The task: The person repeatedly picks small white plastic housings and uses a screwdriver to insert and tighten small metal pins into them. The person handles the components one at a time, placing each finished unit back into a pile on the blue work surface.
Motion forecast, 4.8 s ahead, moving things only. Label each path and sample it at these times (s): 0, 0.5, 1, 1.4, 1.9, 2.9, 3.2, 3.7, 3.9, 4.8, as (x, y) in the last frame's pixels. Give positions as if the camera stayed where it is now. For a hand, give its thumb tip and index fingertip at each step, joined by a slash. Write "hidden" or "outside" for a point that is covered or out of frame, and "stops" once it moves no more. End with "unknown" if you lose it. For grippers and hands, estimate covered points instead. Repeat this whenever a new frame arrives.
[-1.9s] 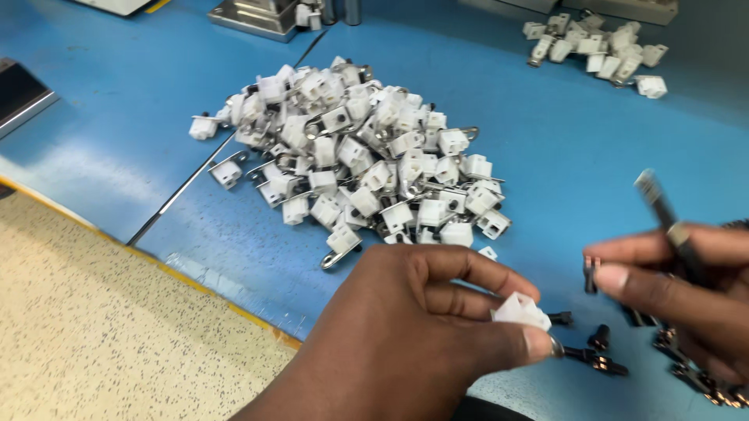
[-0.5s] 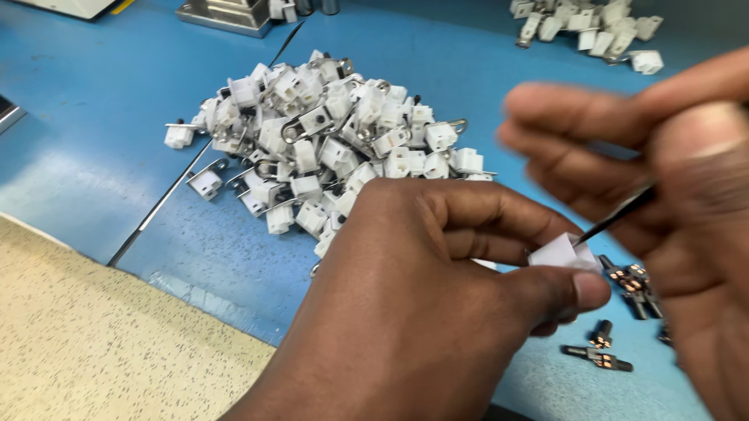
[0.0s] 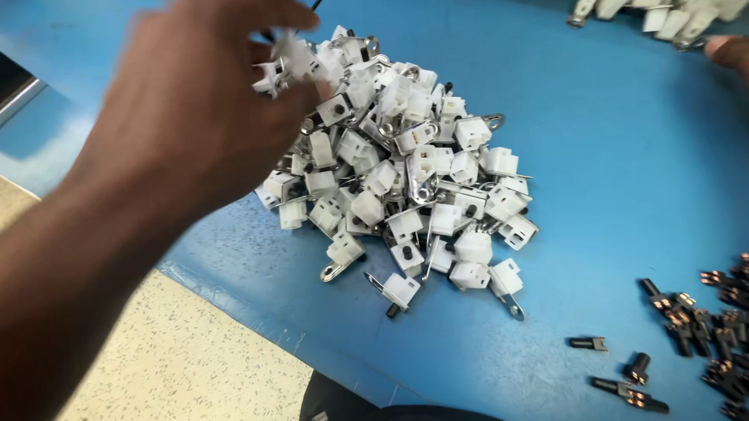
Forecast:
black metal tweezers: (623, 275) (590, 283) (631, 279) (610, 276) (719, 325) hidden hidden hidden hidden hidden
white plastic housing with metal tab: (706, 44) (529, 322) (500, 341) (517, 327) (538, 341) (633, 394) outside outside outside outside
black pin with copper contact: (588, 343) (579, 329) (571, 316) (573, 334) (576, 390) hidden hidden hidden hidden hidden
left hand: (324, 103)/(305, 41) (583, 394)/(565, 294) (533, 375)/(516, 329) (547, 372)/(523, 329) (581, 391)/(542, 343) outside/(591, 399) outside/(695, 382) outside outside outside
right hand: (689, 48)/(699, 35) (601, 314)/(605, 312) (579, 318)/(598, 288) (569, 304)/(591, 288) (635, 311)/(621, 263) unknown

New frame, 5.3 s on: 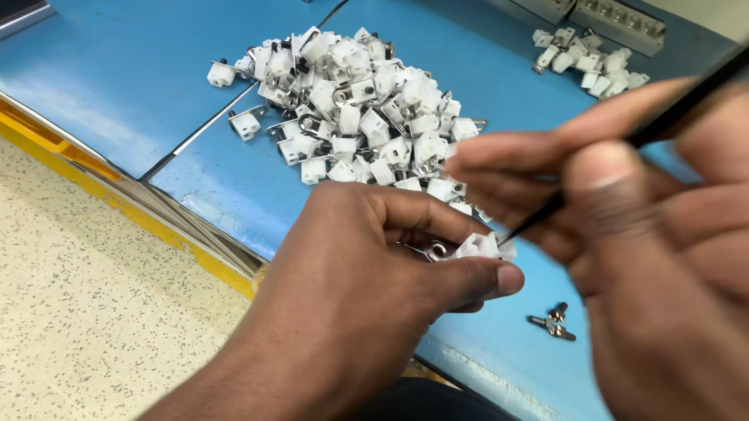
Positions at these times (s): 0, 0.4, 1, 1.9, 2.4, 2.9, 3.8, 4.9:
black metal tweezers: (626, 143) (659, 107) (634, 213) (607, 321) (650, 308) (713, 289) (647, 101) (577, 324)
white plastic housing with metal tab: (482, 249) (401, 96) hidden hidden hidden hidden hidden hidden
white plastic housing with metal tab: hidden hidden (610, 113) (606, 203) (602, 310) (570, 302) (400, 57) hidden
white plastic housing with metal tab: hidden hidden hidden (611, 97) (611, 97) (611, 97) (611, 97) (477, 292)
black pin with copper contact: hidden (563, 327) (563, 327) (616, 294) (648, 274) (611, 310) hidden hidden
left hand: (507, 290)/(475, 288) (423, 124)/(421, 93) (531, 184)/(538, 107) unknown
right hand: (612, 134)/(583, 125) (633, 73)/(636, 65) (591, 128)/(592, 159) (567, 331)/(572, 300) (647, 276)/(627, 268) (725, 251)/(678, 226) (611, 105)/(623, 107) (557, 331)/(536, 307)

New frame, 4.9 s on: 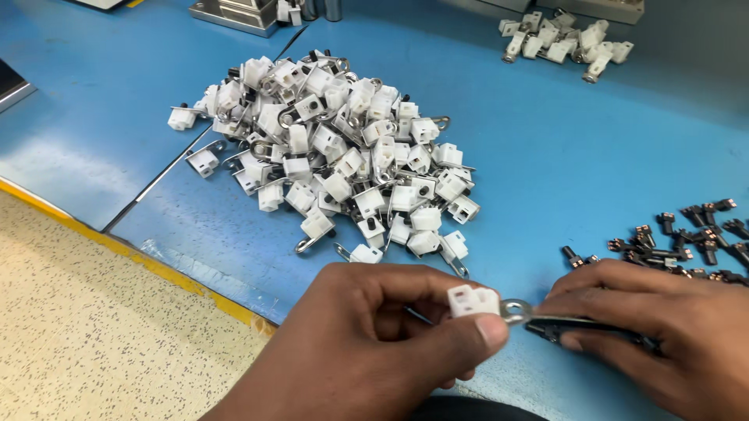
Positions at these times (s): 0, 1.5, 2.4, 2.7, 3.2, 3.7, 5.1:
black metal tweezers: (599, 327) (619, 160) (560, 252) (598, 329) (619, 245) (654, 224) (553, 233)
white plastic housing with metal tab: (476, 304) (534, 315) hidden hidden hidden hidden hidden
white plastic housing with metal tab: hidden hidden (484, 276) (473, 332) (493, 299) (499, 285) hidden
black pin with copper contact: hidden hidden hidden (545, 333) (536, 315) (519, 284) hidden
left hand: (491, 329)/(493, 335) (537, 320)/(528, 322) (520, 309)/(486, 272) (519, 365)/(500, 347) (528, 331)/(508, 317) (542, 330)/(508, 310) (505, 268)/(476, 265)
right hand: (577, 338)/(550, 312) (591, 201)/(568, 198) (538, 283)/(545, 281) (563, 340)/(559, 306) (558, 300)/(571, 285) (637, 180)/(606, 167) (553, 263)/(555, 238)

